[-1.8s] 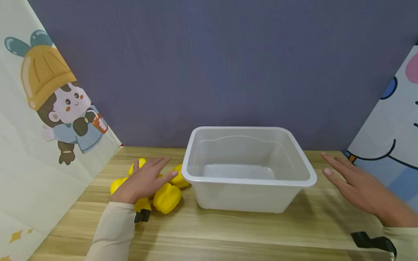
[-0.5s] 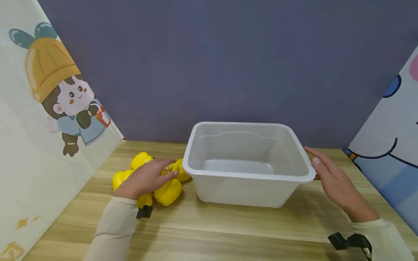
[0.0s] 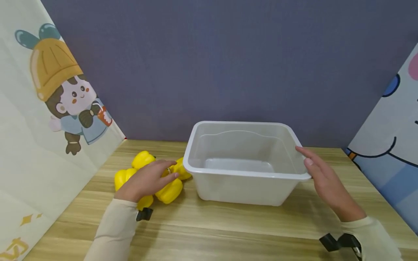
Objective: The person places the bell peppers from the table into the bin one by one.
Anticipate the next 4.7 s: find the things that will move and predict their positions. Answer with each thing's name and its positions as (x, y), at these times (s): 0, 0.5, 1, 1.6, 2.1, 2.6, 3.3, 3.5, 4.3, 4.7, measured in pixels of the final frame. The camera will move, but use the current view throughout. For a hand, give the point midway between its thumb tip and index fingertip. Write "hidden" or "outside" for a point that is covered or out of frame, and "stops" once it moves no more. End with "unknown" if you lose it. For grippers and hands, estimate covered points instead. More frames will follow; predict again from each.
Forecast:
yellow bell pepper: (170, 190) (170, 190) (170, 190) (170, 190) (170, 190) (177, 187) (179, 189) (179, 189) (178, 181) (177, 173)
left hand: (178, 170) (175, 176) (168, 180) (170, 182) (171, 185) (176, 187) (178, 190) (179, 191) (178, 177) (175, 170)

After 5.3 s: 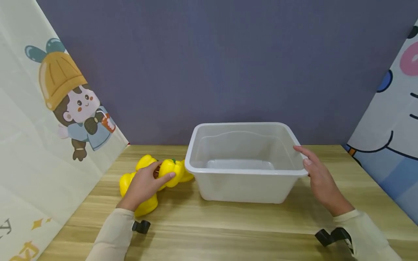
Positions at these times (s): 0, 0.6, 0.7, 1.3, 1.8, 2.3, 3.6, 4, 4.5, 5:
yellow bell pepper: (172, 173) (173, 167) (174, 165) (173, 158) (175, 149) (177, 143) (192, 131) (196, 130) (205, 128) (216, 130)
left hand: (169, 169) (171, 162) (172, 161) (172, 153) (173, 145) (176, 137) (192, 126) (197, 125) (205, 124) (218, 126)

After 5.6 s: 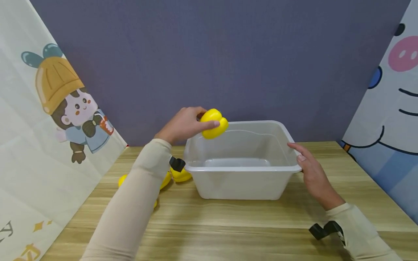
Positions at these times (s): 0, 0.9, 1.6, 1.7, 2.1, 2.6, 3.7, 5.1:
yellow bell pepper: (213, 124) (228, 127) (233, 134) (234, 134) (237, 135) (241, 137) (247, 141) (253, 159)
left hand: (215, 120) (230, 126) (236, 134) (237, 135) (240, 136) (245, 137) (251, 139) (248, 132)

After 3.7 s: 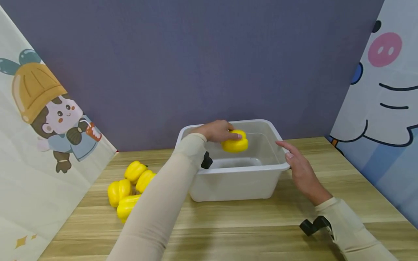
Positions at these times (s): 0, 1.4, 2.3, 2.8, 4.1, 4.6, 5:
yellow bell pepper: (235, 141) (242, 159) stops
left hand: (240, 139) (236, 132) (227, 130) (220, 130) (206, 133) (199, 133) (193, 132)

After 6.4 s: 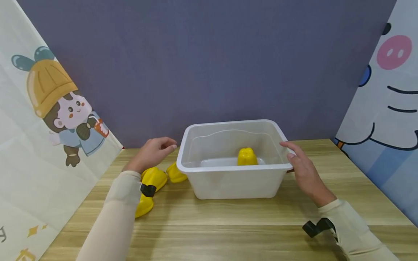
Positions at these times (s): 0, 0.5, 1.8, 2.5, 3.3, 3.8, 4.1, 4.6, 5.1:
left hand: (177, 147) (177, 156) (178, 167) (178, 168) (179, 169) (181, 169) stops

